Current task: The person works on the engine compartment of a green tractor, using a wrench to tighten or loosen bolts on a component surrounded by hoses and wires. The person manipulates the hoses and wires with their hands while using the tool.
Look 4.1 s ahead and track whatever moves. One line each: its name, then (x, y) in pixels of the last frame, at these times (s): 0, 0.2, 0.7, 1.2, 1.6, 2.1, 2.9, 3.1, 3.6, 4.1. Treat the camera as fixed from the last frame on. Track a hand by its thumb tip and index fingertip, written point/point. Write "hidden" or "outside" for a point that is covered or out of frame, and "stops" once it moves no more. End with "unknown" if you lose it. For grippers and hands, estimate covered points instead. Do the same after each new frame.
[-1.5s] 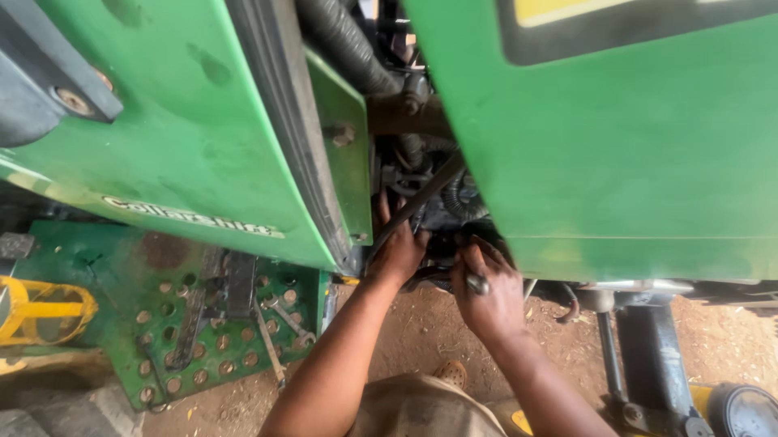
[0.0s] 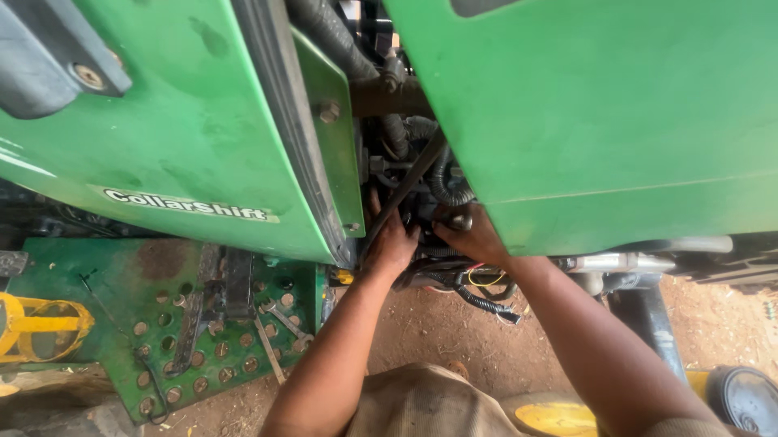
metal socket wrench: (459, 222) (451, 236) (472, 269) (450, 272) (465, 230) (472, 273) (476, 255) (476, 265) (464, 228) (480, 271)
right hand: (443, 233)/(450, 224) (429, 231)/(441, 232) (449, 255)/(450, 252) (432, 261)/(440, 250) (443, 235)/(451, 224) (452, 266)/(453, 255) (454, 250)/(453, 242) (454, 259)/(449, 251) (441, 233)/(449, 221) (451, 261)/(454, 255)

